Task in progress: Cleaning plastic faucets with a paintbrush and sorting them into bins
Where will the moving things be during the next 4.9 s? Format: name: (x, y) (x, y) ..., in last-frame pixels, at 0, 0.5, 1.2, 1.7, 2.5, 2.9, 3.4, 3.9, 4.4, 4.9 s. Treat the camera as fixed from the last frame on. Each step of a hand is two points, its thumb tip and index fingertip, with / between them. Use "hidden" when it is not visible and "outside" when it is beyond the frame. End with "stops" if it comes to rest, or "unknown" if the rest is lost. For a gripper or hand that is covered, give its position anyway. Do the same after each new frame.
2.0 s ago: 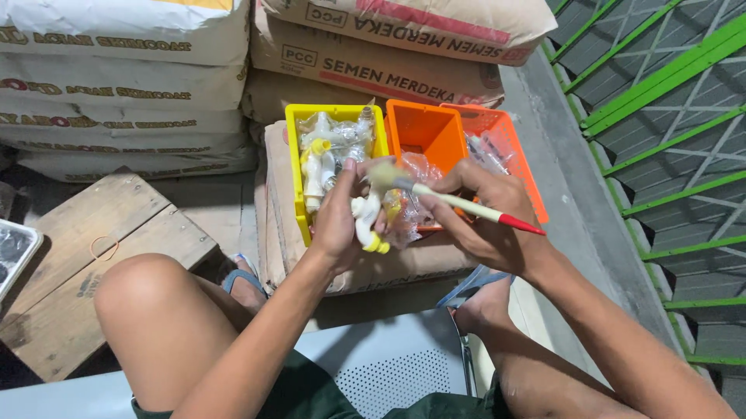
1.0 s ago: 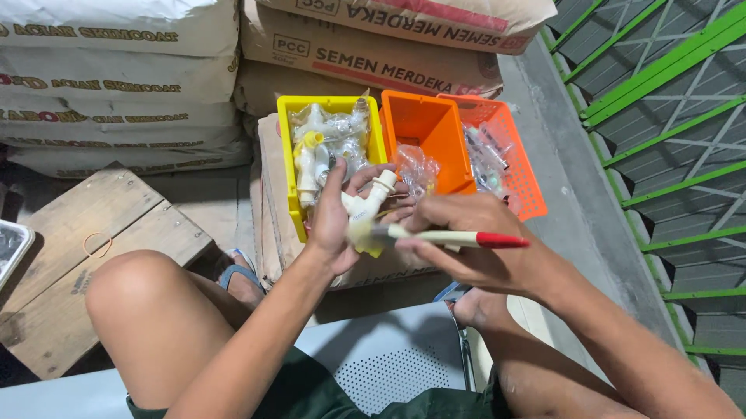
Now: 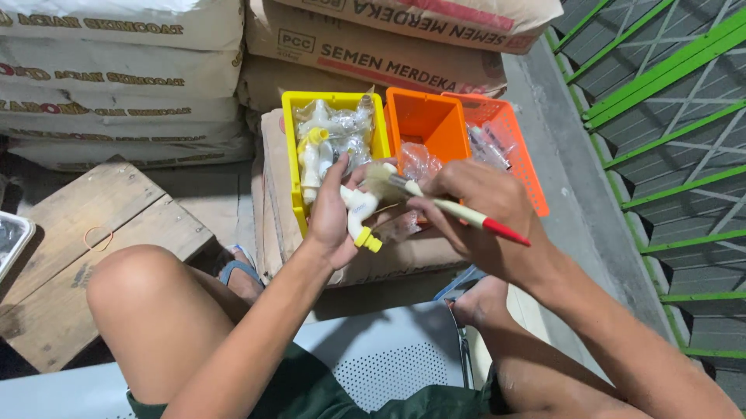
paintbrush with cream handle and red tip: (445, 206) (432, 238) (441, 216) (438, 232) (450, 207) (446, 222) (445, 221) (442, 215) (427, 252) (446, 218)
right hand: (417, 199)/(428, 204) (397, 240)/(412, 244) (422, 210)/(440, 220) (402, 229)/(423, 233) (425, 204)/(431, 207) (414, 223)/(419, 222) (415, 220)/(422, 224) (418, 211)/(421, 215) (393, 252)/(411, 258) (423, 215)/(429, 219)

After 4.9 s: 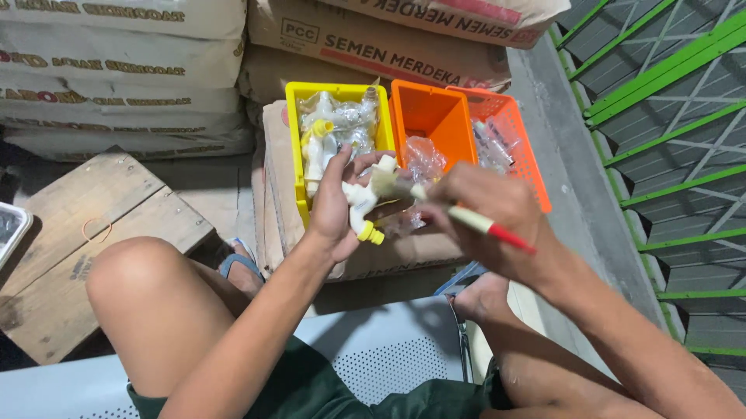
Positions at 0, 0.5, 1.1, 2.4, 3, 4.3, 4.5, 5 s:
paintbrush with cream handle and red tip: (452, 212) (449, 218) (458, 211) (513, 218) (495, 247) (519, 227) (516, 193) (553, 200)
white plastic faucet with yellow nozzle: (366, 199) (372, 202) (377, 206) (397, 189) (393, 192) (394, 208) (391, 203) (384, 206)
left hand: (348, 145)/(394, 155) (353, 146)/(403, 159) (358, 148)/(415, 165) (396, 156)/(418, 142) (396, 155)/(408, 151) (371, 140)/(451, 176) (361, 130)/(442, 180) (353, 131)/(430, 167)
right hand: (429, 209)/(435, 213) (423, 213)/(425, 222) (425, 203)/(427, 208) (480, 221)/(474, 207) (483, 266)/(434, 233) (488, 230)/(464, 217) (493, 192)/(482, 171) (552, 194)/(510, 176)

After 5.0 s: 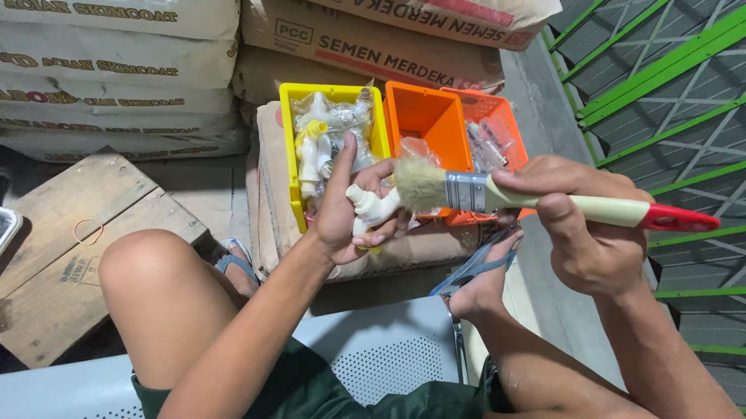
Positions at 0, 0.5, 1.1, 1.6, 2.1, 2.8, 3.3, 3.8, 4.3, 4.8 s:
paintbrush with cream handle and red tip: (548, 204) (525, 205) (498, 208) (460, 219) (496, 225) (492, 225) (486, 205) (451, 227) (472, 228) (444, 219)
white plastic faucet with yellow nozzle: (380, 208) (380, 206) (377, 200) (382, 201) (388, 208) (394, 208) (368, 188) (372, 193) (354, 191) (349, 188)
left hand: (349, 134)/(426, 170) (350, 136)/(406, 179) (349, 137)/(393, 174) (369, 149)/(430, 169) (367, 144)/(440, 175) (375, 146)/(405, 181) (352, 144)/(378, 168) (361, 147)/(394, 192) (364, 171)/(367, 202) (317, 145)/(366, 129)
right hand: (546, 197)/(505, 179) (517, 206)/(490, 184) (481, 216)/(461, 186) (455, 222)/(424, 194) (480, 232)/(446, 206) (470, 234)/(443, 214) (468, 219)/(456, 182) (437, 237)/(417, 212) (454, 235)/(440, 210) (435, 227)/(416, 201)

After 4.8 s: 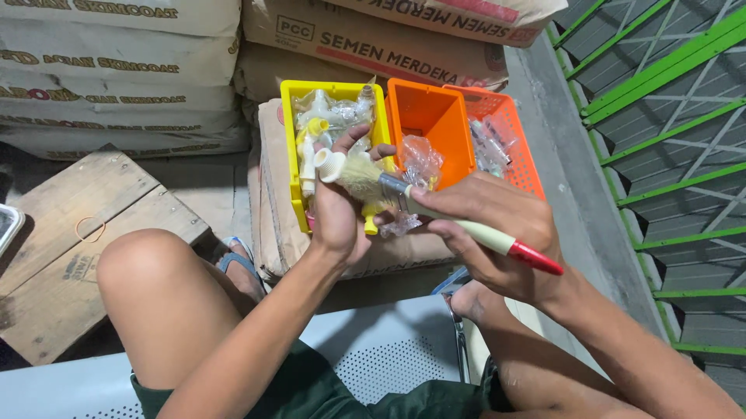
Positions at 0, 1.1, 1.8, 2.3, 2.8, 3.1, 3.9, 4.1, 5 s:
paintbrush with cream handle and red tip: (445, 218) (460, 211) (463, 240) (475, 207) (481, 201) (510, 188) (485, 209) (487, 211) (483, 222)
white plastic faucet with yellow nozzle: (350, 186) (380, 188) (363, 180) (368, 184) (364, 179) (358, 176) (371, 188) (369, 188) (365, 183)
left hand: (317, 143)/(366, 126) (364, 141)/(433, 172) (346, 134)/(375, 167) (353, 135)/(417, 163) (340, 127)/(418, 126) (332, 124)/(409, 129) (361, 137)/(425, 146) (360, 139)/(424, 149) (348, 132)/(416, 140)
right hand: (436, 226)/(417, 199) (440, 212)/(431, 188) (453, 247)/(421, 229) (459, 216)/(440, 197) (465, 201)/(447, 185) (499, 167)/(469, 172) (466, 209)/(448, 193) (466, 207)/(448, 197) (463, 210)/(442, 216)

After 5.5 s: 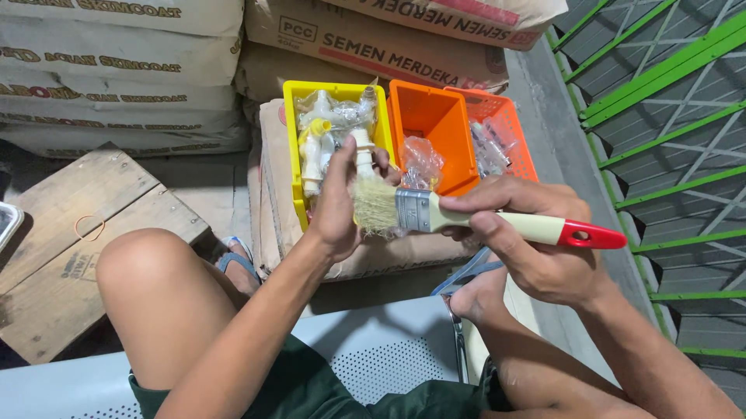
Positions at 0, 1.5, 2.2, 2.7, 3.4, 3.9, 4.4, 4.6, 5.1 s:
paintbrush with cream handle and red tip: (485, 220) (476, 401) (452, 299) (475, 234) (487, 185) (523, 152) (478, 133) (494, 137) (509, 145)
white plastic faucet with yellow nozzle: (366, 175) (371, 143) (386, 157) (391, 151) (396, 153) (418, 133) (403, 132) (402, 145) (414, 135)
left hand: (347, 137)/(385, 164) (374, 147)/(381, 135) (386, 157)/(391, 153) (388, 150)/(405, 142) (383, 138)/(401, 146) (423, 103)/(428, 116) (403, 137)/(407, 142) (402, 149)/(404, 152) (415, 140)/(414, 133)
right hand: (476, 215)/(450, 205) (494, 402)/(525, 377) (422, 331)/(415, 286) (465, 251)/(448, 211) (477, 193)/(473, 169) (548, 143)/(509, 145) (483, 128)/(465, 115) (504, 134)/(478, 129) (513, 142)/(494, 135)

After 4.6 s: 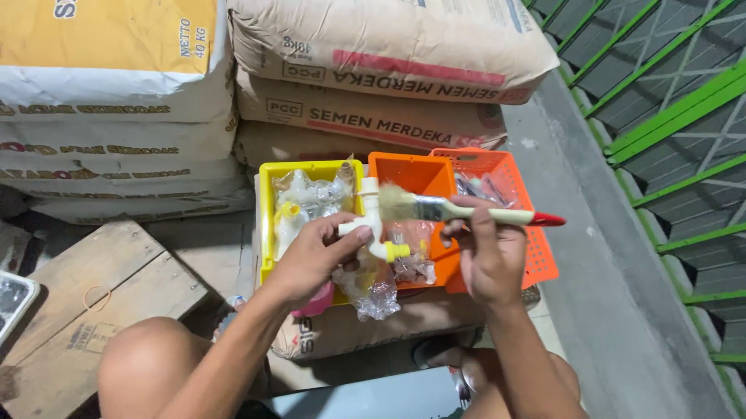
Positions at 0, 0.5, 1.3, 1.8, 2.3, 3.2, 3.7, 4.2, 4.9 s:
paintbrush with cream handle and red tip: (469, 212) (481, 224) (479, 236) (465, 237) (471, 228) (419, 236) (384, 253) (322, 187) (355, 199)
white plastic faucet with yellow nozzle: (371, 223) (383, 212) (392, 206) (381, 197) (380, 208) (410, 209) (422, 226) (415, 235) (402, 248)
left hand: (368, 230)/(375, 229) (381, 219)/(385, 209) (387, 228)/(390, 190) (375, 218)/(387, 210) (366, 203)/(385, 196) (387, 213)/(394, 237) (417, 237)/(411, 257) (339, 191)/(340, 162) (365, 212)/(290, 139)
right hand: (478, 211)/(452, 203) (484, 222)/(467, 212) (458, 226)/(447, 212) (449, 224)/(436, 203) (451, 220)/(441, 211) (417, 249)/(417, 237) (432, 236)/(418, 235) (420, 248)/(428, 230) (402, 252)/(410, 236)

